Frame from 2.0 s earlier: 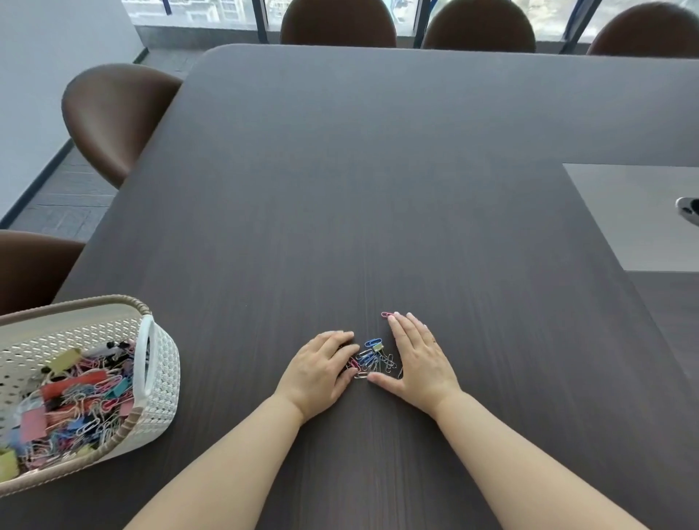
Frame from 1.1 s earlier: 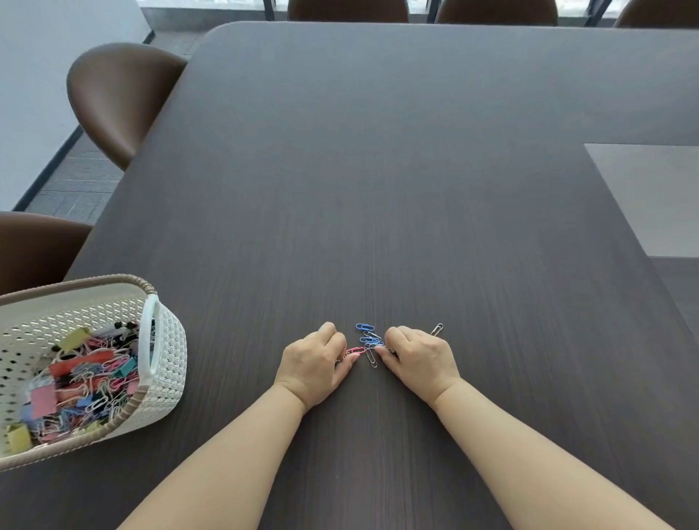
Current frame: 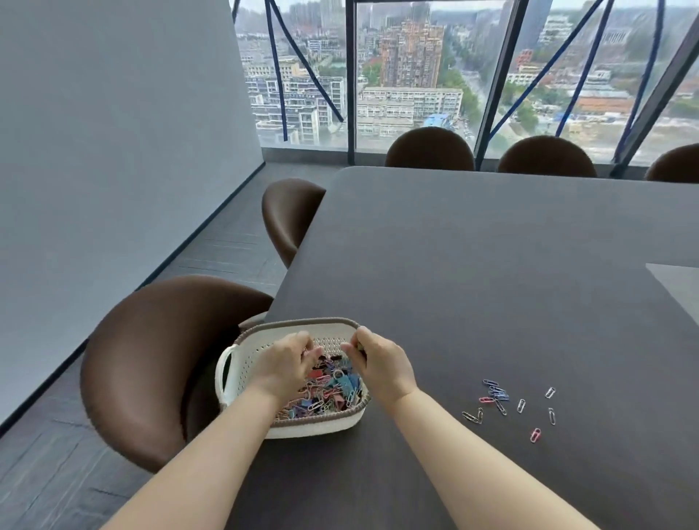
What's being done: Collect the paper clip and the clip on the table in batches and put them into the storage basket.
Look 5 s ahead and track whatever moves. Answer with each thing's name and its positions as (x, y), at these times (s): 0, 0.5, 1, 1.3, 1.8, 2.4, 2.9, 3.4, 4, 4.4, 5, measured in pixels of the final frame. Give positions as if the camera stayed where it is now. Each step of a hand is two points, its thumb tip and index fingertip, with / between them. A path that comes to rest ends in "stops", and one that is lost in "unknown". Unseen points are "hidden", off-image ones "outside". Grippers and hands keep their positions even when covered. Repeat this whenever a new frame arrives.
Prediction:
bunch of colored paper clips: (500, 401) (500, 401) (500, 401) (500, 401) (513, 403) (502, 430) (500, 430) (497, 427) (485, 430) (401, 370) hidden
left hand: (320, 342)/(308, 351) (298, 366)/(294, 367) (455, 411)/(452, 389) (501, 446)/(475, 397) (514, 411)/(504, 375) (489, 438)/(478, 408) (499, 444)/(475, 411) (497, 420)/(477, 427) (490, 419)/(471, 428) (405, 366)/(391, 371) (297, 374)/(302, 353)
right hand: (343, 342)/(356, 349) (335, 347)/(340, 356) (508, 402)/(514, 373) (554, 439)/(572, 405) (537, 406)/(534, 373) (535, 449)/(541, 421) (520, 458)/(519, 416) (507, 422)/(515, 429) (516, 421)/(535, 435) (422, 361)/(439, 370) (340, 363)/(340, 340)

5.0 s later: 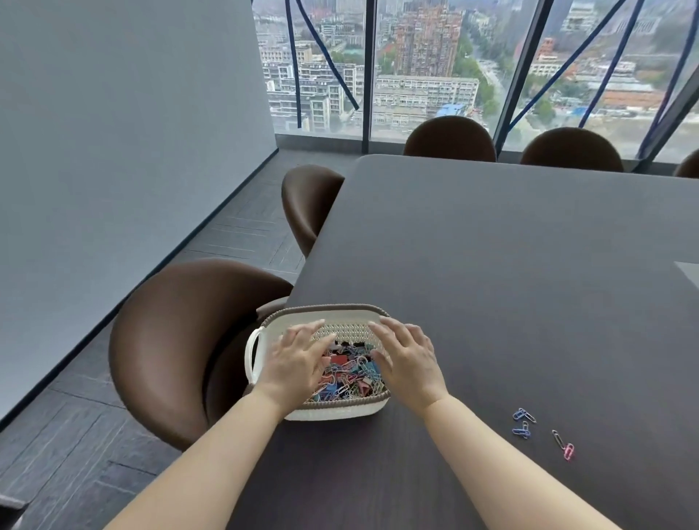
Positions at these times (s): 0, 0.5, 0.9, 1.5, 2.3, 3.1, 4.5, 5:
green and silver paper clips: (479, 419) (479, 419) (472, 419) (485, 423) (499, 437) (328, 350) hidden hidden
small bunch of blue paper clips: (523, 423) (523, 423) (523, 423) (519, 428) (531, 425) (369, 317) hidden hidden
pink paper clip: (569, 451) (566, 449) (564, 447) hidden hidden hidden (545, 453) (581, 469)
left hand: (327, 359)/(331, 338) (464, 413)/(463, 404) (449, 451)/(451, 436) (476, 444)/(466, 415) (484, 416)/(462, 432) (324, 346)/(322, 346) (457, 440)/(450, 437) (529, 436)/(527, 419)
right hand: (372, 349)/(371, 327) (530, 416)/(526, 404) (567, 446)/(556, 440) (510, 451)/(512, 415) (530, 413)/(541, 433) (364, 315)/(377, 324) (545, 449)/(550, 453) (585, 465)/(585, 472)

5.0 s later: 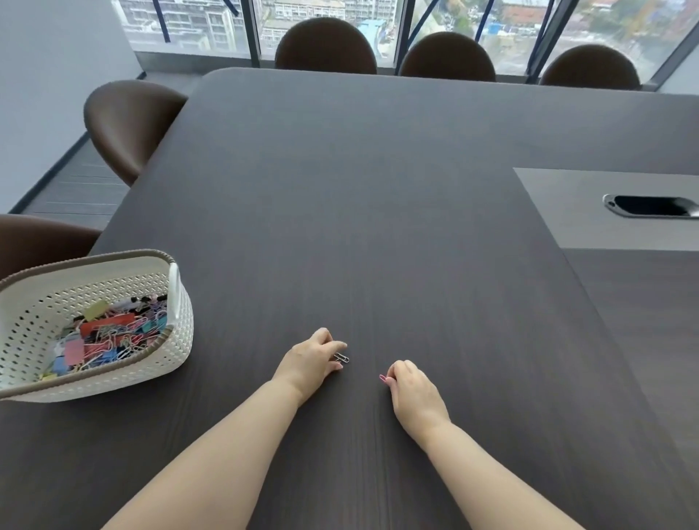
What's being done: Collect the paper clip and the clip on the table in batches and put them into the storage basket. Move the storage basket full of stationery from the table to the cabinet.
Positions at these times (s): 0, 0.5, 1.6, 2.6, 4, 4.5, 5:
white storage basket: (95, 326) (95, 326) (92, 326) outside hidden hidden hidden
left hand: (341, 358)/(345, 341) (334, 360)/(326, 357) outside outside unknown
right hand: (389, 373)/(391, 379) (389, 369)/(394, 378) (136, 299)/(173, 265) outside unknown

